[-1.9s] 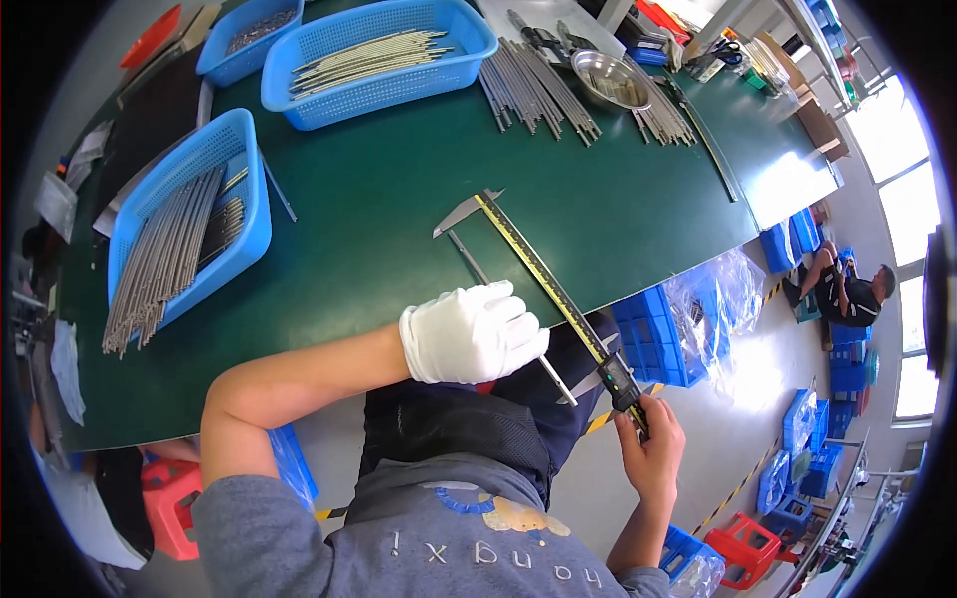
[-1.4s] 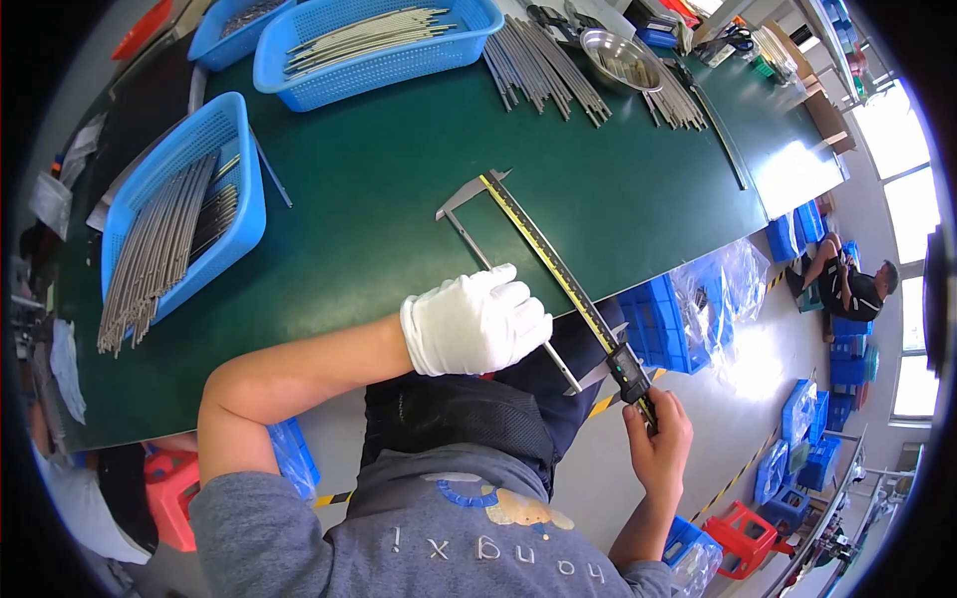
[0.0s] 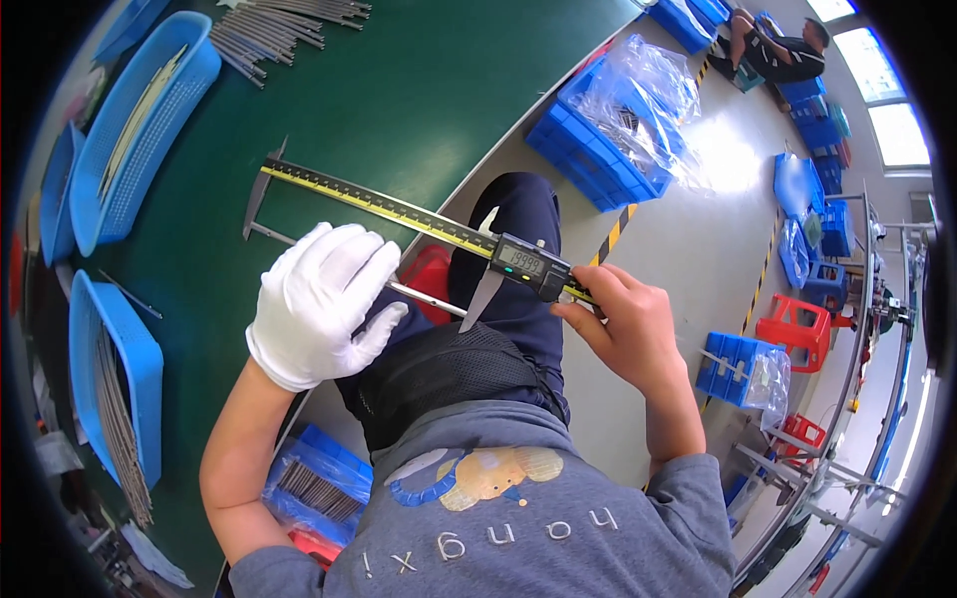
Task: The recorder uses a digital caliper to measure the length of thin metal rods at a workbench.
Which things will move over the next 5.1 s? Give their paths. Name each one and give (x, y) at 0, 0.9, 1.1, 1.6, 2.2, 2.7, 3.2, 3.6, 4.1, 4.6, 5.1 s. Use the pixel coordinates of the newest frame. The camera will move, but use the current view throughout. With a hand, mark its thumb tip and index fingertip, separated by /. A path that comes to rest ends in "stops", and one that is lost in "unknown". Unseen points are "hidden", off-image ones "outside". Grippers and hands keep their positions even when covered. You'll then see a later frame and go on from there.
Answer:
digital caliper: (434, 226) (432, 227) (426, 224) (449, 206) (441, 212) (430, 225) (429, 226) (449, 219) (447, 216) (456, 196) (442, 202)
thin metal rod: (356, 271) (356, 269) (355, 271) (372, 257) (364, 259) (356, 268) (355, 268) (354, 173) hidden hidden hidden
left hand: (386, 307)/(392, 253) (386, 301)/(409, 271) (397, 310)/(413, 273) (430, 298)/(424, 280) (405, 308)/(420, 281) (393, 294)/(416, 260) (389, 296)/(407, 264) (373, 211)/(391, 180) (190, 68)/(190, 65) (134, 342)/(122, 340) (108, 276)/(115, 258)
right hand: (555, 311)/(575, 278) (547, 316)/(568, 275) (548, 306)/(565, 272) (575, 305)/(586, 273) (565, 308)/(584, 277) (549, 318)/(569, 279) (545, 321)/(564, 277) (563, 308)/(576, 278) (561, 300)/(571, 271) (576, 279)/(586, 250) (568, 275)/(578, 249)

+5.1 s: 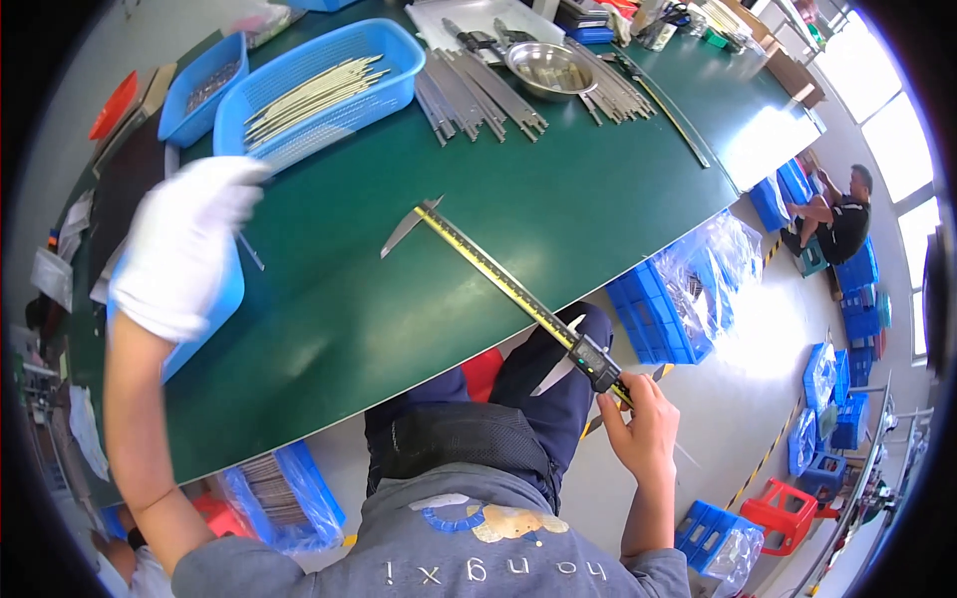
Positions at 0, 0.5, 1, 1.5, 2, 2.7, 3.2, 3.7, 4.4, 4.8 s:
digital caliper: (531, 306) (556, 299) (556, 302) (541, 304) (531, 310) (521, 310) (543, 311) (531, 309) (521, 316) (528, 312)
thin metal rod: hidden (482, 317) (481, 309) (471, 311) (465, 315) (455, 314) (472, 311) (466, 312) (459, 315) (469, 315)
left hand: (252, 203)/(265, 194) (479, 348)/(492, 334) (484, 344)/(495, 331) (465, 334)/(488, 319) (466, 344)/(492, 318) (478, 371)/(508, 353) (508, 372)/(505, 361) (488, 368)/(511, 356) (482, 357)/(511, 340) (474, 369)/(505, 355)
right hand: (604, 400)/(620, 382) (615, 401)/(634, 384) (616, 409)/(634, 391) (602, 413)/(623, 396) (589, 412)/(614, 400) (585, 413)/(607, 394) (598, 422)/(618, 399) (589, 417)/(612, 402) (570, 427)/(600, 396) (581, 419)/(603, 399)

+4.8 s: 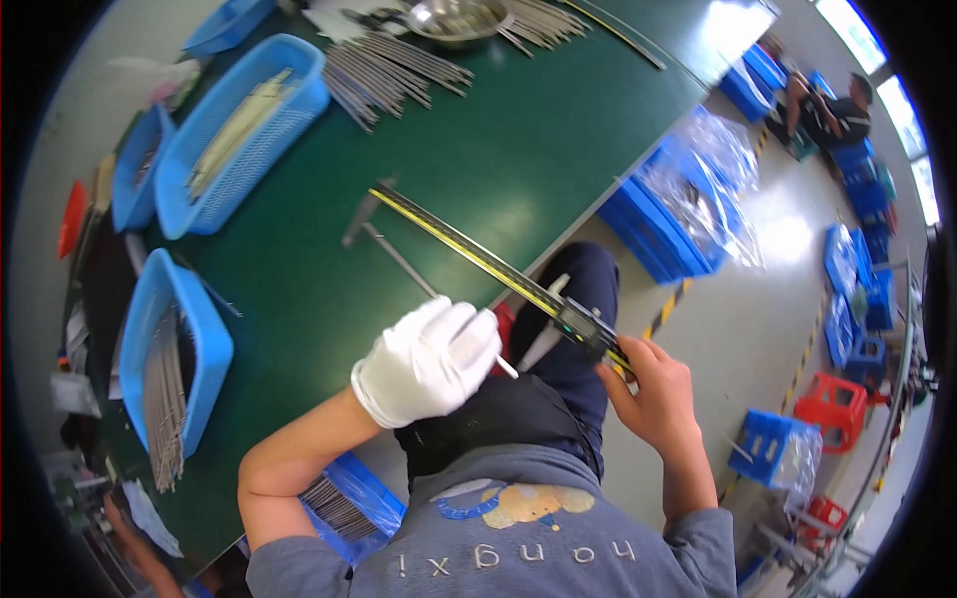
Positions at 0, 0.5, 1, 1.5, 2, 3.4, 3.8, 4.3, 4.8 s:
digital caliper: (508, 275) (516, 275) (536, 253) (531, 251) (533, 259) (529, 264) (517, 267) (510, 271) (499, 279)
thin metal rod: (441, 300) (375, 90) hidden hidden hidden hidden hidden hidden hidden
thin metal rod: hidden hidden hidden hidden (369, 290) (446, 295) (437, 296) (433, 300) (426, 301)
left hand: (464, 352)/(489, 332) (402, 115)/(405, 110) (170, 141)/(167, 139) (185, 335)/(180, 339) (387, 311)/(391, 290) (454, 322)/(457, 309) (429, 313)/(442, 301) (426, 317)/(439, 301) (461, 343)/(482, 312)
right hand: (594, 373)/(612, 345) (601, 367)/(618, 343) (619, 349)/(632, 325) (620, 342)/(634, 317) (619, 351)/(633, 329) (621, 366)/(636, 337) (613, 368)/(628, 340) (606, 370)/(625, 348) (584, 379)/(608, 345)

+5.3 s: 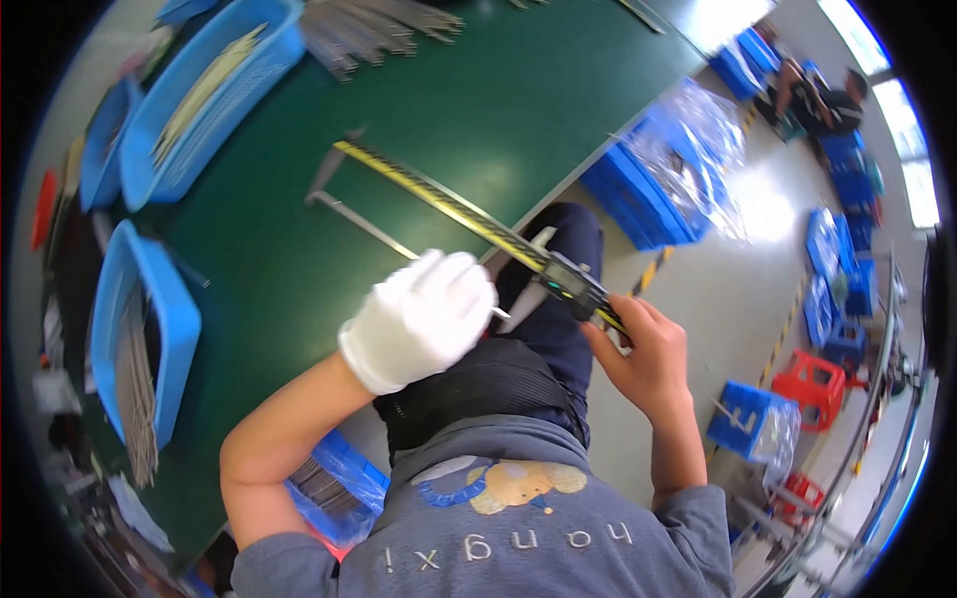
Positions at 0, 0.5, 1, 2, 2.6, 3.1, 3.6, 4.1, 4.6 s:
digital caliper: (489, 229) (502, 225) (513, 222) (487, 237) (483, 237) (508, 212) (510, 203) (472, 231) (473, 233)
thin metal rod: (413, 257) (427, 245) (430, 244) (407, 256) (407, 255) (259, 58) hidden hidden hidden
left hand: (463, 314)/(485, 289) (485, 315)/(494, 293) (483, 315)/(492, 292) (458, 299)/(482, 271) (453, 302)/(472, 280) (293, 41)/(304, 14) (152, 122)/(148, 130) (164, 402)/(161, 394) (106, 176)/(118, 171)

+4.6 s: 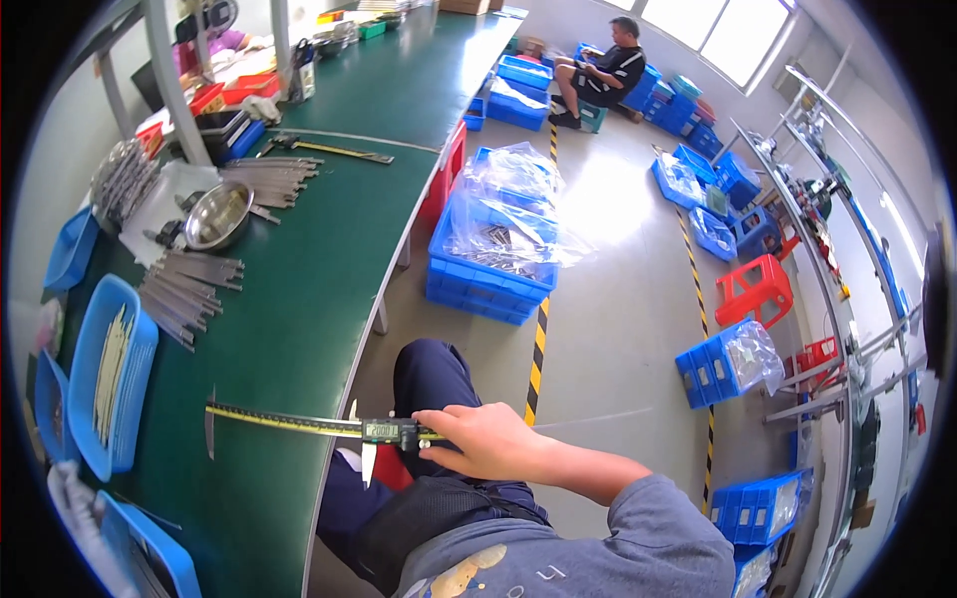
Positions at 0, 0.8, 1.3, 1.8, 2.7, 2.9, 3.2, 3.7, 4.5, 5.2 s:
digital caliper: (329, 426) (350, 400) (354, 401) (343, 415) (338, 427) (336, 427) (332, 428) (349, 411) (341, 418) (338, 430)
thin metal rod: hidden (306, 454) (309, 453) (299, 465) (293, 473) (294, 473) (289, 474) (305, 461) (296, 467) (293, 473)
left hand: (80, 478)/(83, 470) (345, 474)/(343, 456) (348, 479)/(349, 461) (332, 484)/(333, 464) (346, 488)/(337, 461) (350, 495)/(351, 467) (351, 496)/(347, 468) (374, 489)/(367, 464) (360, 493)/(358, 471) (343, 488)/(342, 458)
right hand: (426, 455)/(422, 421) (470, 431)/(467, 400) (480, 434)/(473, 404) (471, 445)/(466, 419) (455, 457)/(461, 427) (451, 462)/(455, 424) (441, 459)/(449, 425) (472, 444)/(469, 416) (464, 445)/(465, 421) (455, 472)/(456, 432)

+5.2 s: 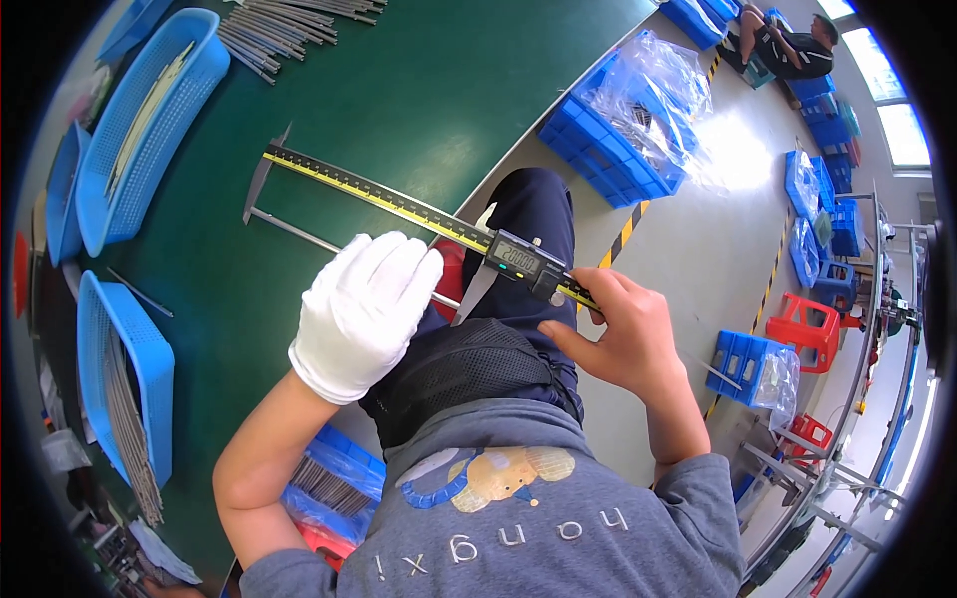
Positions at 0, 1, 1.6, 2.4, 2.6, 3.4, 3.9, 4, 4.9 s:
digital caliper: (435, 221) (473, 188) (337, 137) (352, 108) (352, 108) (352, 108) (320, 133) (301, 136) (336, 81)
thin metal rod: (354, 257) (160, 111) hidden hidden hidden hidden hidden hidden hidden
left hand: (410, 296)/(431, 257) (193, 61)/(189, 67) (229, 157)/(218, 137) outside/(272, 5) outside/(295, 7) (142, 43)/outside (134, 157)/(157, 217) (73, 213)/(112, 266) (134, 304)/(134, 295)
right hand: (548, 327)/(572, 283) (588, 273)/(603, 254) (441, 138)/(433, 116) (317, 163)/(367, 157) (296, 255)/(330, 240) (300, 300)/(302, 275) (413, 141)/(414, 98) (430, 125)/(426, 78) (464, 62)/(456, 44)

